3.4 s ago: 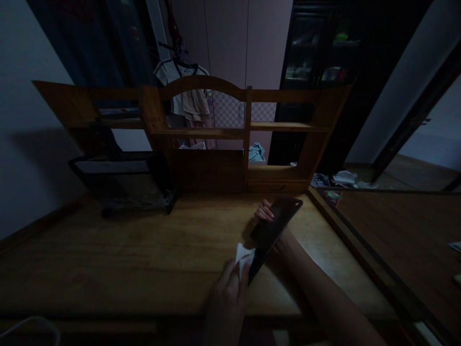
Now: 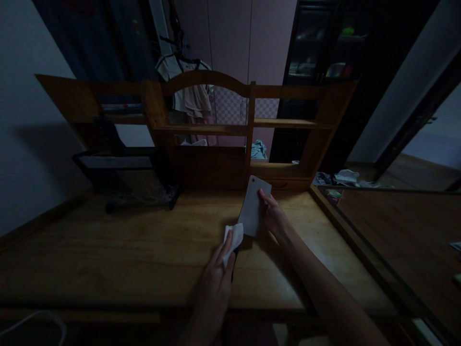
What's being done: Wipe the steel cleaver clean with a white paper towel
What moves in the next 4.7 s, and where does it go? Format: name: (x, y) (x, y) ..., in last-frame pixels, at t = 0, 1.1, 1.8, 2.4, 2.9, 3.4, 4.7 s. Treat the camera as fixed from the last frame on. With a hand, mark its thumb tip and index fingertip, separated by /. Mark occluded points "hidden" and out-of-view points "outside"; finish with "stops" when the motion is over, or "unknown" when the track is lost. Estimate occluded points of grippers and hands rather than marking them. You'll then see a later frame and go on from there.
steel cleaver with black handle: (250, 217) (259, 223) (271, 231) (277, 224) stops
white paper towel: (233, 240) (234, 285) (242, 295) (227, 265) (231, 263) (245, 245) (251, 248)
left hand: (232, 253)/(230, 232) (221, 300)/(233, 271) (229, 306)/(241, 282) (225, 278)/(228, 256) (225, 278)/(232, 259) (235, 267)/(244, 239) (242, 269)/(249, 237)
right hand: (260, 191)/(259, 190) (287, 184)/(266, 193) (284, 190)/(275, 206) (299, 187)/(287, 203) (299, 188)/(289, 203) (296, 188)/(289, 203) (293, 191)/(286, 205)

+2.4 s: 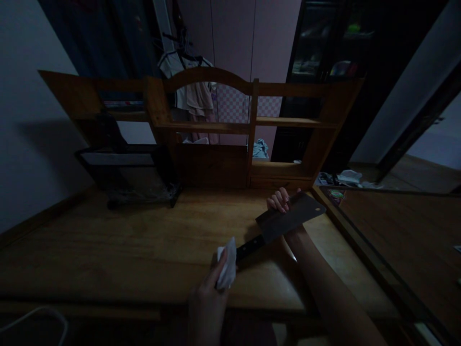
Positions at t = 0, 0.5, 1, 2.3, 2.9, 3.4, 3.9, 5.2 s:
steel cleaver with black handle: (278, 223) (278, 223) (278, 223) (276, 224) (277, 223) (277, 224) hidden (252, 220)
white paper towel: (228, 263) (231, 261) (245, 244) (252, 247) (253, 246) (249, 249) (243, 258) (229, 271)
left hand: (225, 276)/(228, 255) (225, 276)/(233, 258) (235, 266)/(244, 238) (243, 268)/(249, 236) (240, 268)/(250, 239) (226, 274)/(247, 239) (225, 280)/(241, 247) (209, 293)/(235, 262)

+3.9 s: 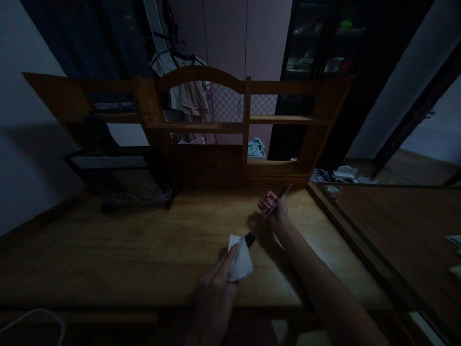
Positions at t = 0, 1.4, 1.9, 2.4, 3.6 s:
white paper towel: (240, 258) (225, 271) (231, 255) (233, 250) (236, 244)
left hand: (222, 280)/(238, 246) (206, 293)/(231, 262) (214, 276)/(238, 246) (218, 269)/(242, 242) (223, 262)/(243, 235)

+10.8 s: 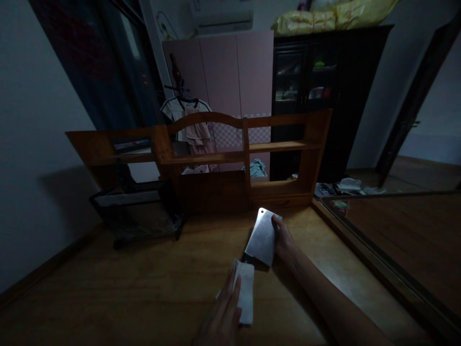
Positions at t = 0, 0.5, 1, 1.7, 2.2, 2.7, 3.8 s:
steel cleaver with black handle: (260, 245) (261, 244) (262, 241) (264, 236) (263, 241) (261, 242) (258, 250)
white paper towel: (244, 289) (250, 275) (247, 283) (255, 256) (254, 259) (248, 259) (238, 293)
left hand: (232, 308)/(240, 281) (239, 291)/(248, 264) (235, 299)/(245, 274) (245, 269)/(257, 246) (244, 272)/(256, 259) (242, 268)/(247, 254) (235, 309)/(237, 291)

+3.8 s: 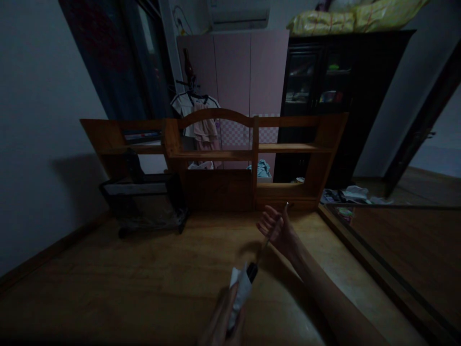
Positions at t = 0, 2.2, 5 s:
steel cleaver with black handle: (262, 250) (262, 235) (265, 239)
white paper towel: (240, 291) (238, 290) (255, 270)
left hand: (236, 307)/(239, 290) (232, 282)/(239, 278) (251, 268)/(256, 268)
right hand: (282, 207)/(270, 209) (272, 213)/(269, 211) (272, 214)/(265, 211)

